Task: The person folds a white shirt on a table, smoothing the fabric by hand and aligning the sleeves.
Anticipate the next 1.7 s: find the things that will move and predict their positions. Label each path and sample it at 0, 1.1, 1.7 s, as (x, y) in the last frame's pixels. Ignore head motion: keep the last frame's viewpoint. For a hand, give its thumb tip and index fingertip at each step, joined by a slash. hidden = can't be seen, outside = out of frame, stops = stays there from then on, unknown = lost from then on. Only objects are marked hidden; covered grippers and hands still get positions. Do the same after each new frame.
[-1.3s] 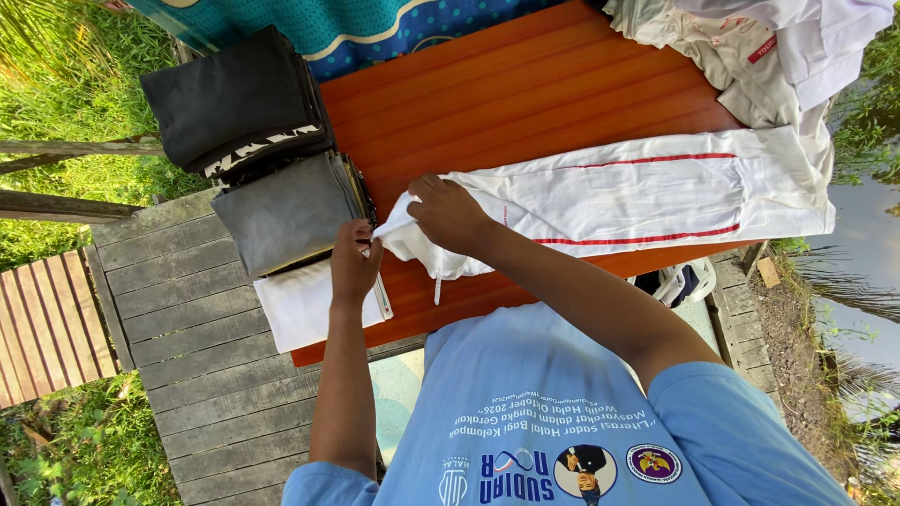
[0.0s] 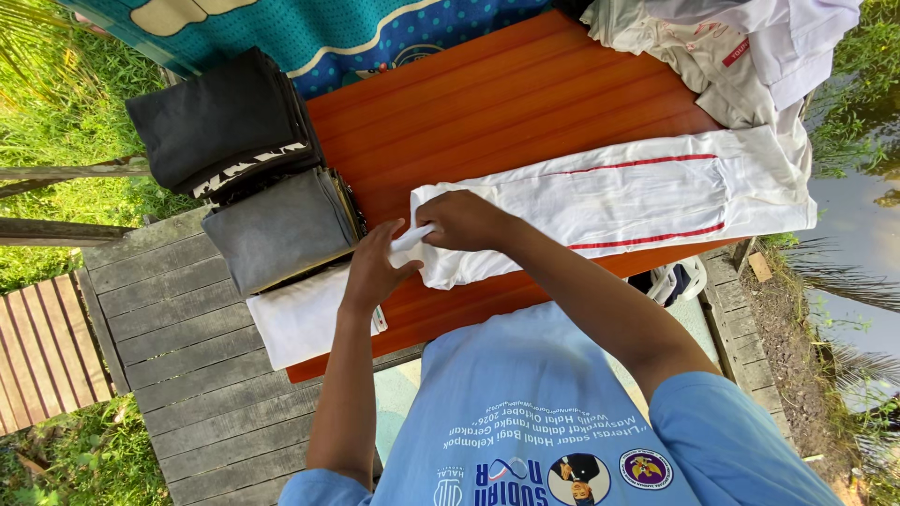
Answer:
white shirt with red stripes: (612, 201) (636, 195) (634, 198)
left hand: (423, 267)/(397, 215) (508, 253)/(497, 215) (533, 255)/(531, 254)
right hand: (428, 242)/(425, 232) (590, 193)/(583, 186) (588, 183)/(579, 178)

